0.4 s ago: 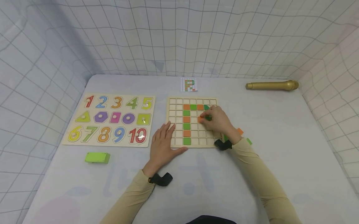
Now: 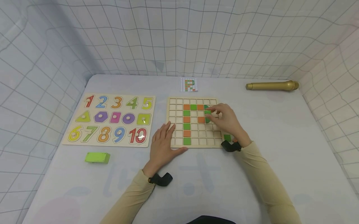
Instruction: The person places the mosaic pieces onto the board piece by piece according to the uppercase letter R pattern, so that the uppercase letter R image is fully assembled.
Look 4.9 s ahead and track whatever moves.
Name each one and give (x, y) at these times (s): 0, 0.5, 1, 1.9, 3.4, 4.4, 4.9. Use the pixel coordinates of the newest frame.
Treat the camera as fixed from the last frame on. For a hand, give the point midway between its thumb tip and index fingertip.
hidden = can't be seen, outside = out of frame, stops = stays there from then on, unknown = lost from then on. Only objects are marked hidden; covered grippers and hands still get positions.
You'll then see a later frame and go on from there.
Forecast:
green square mosaic tile: (227, 138) (227, 138) (227, 138) (228, 137) (199, 119) (193, 119) (193, 120)
right hand: (201, 114) (219, 119) (222, 131) (222, 139) (194, 120) (188, 119) (189, 119)

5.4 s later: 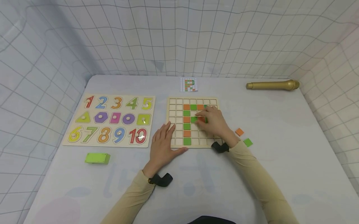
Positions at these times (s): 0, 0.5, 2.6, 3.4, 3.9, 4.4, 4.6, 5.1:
orange square mosaic tile: (239, 132) hidden (215, 124) (195, 126) stops
right hand: (190, 119) (212, 110) (209, 125) (189, 126) (190, 126) (191, 127) (191, 128) (204, 121)

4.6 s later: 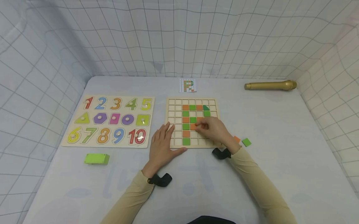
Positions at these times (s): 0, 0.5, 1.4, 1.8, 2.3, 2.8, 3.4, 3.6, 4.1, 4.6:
green square mosaic tile: (246, 142) (246, 142) (246, 142) (246, 142) (247, 142) (243, 133) (209, 129) (203, 131) (201, 134) (201, 134)
right hand: (190, 128) (203, 121) (237, 136) (238, 142) (240, 142) (236, 134) (204, 129) (199, 131) (195, 134) (196, 134)

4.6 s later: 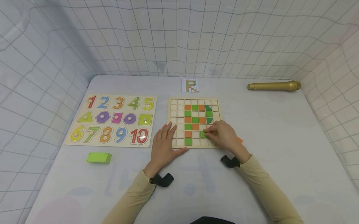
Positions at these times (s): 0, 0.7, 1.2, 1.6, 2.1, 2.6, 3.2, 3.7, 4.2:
orange square mosaic tile: (240, 140) (240, 140) (240, 140) (239, 140) (239, 140) (236, 139) (220, 139) (215, 140) (212, 141)
right hand: (199, 134) (199, 130) (219, 124) (229, 133) (233, 140) (228, 139) (213, 140) (207, 141) (205, 142)

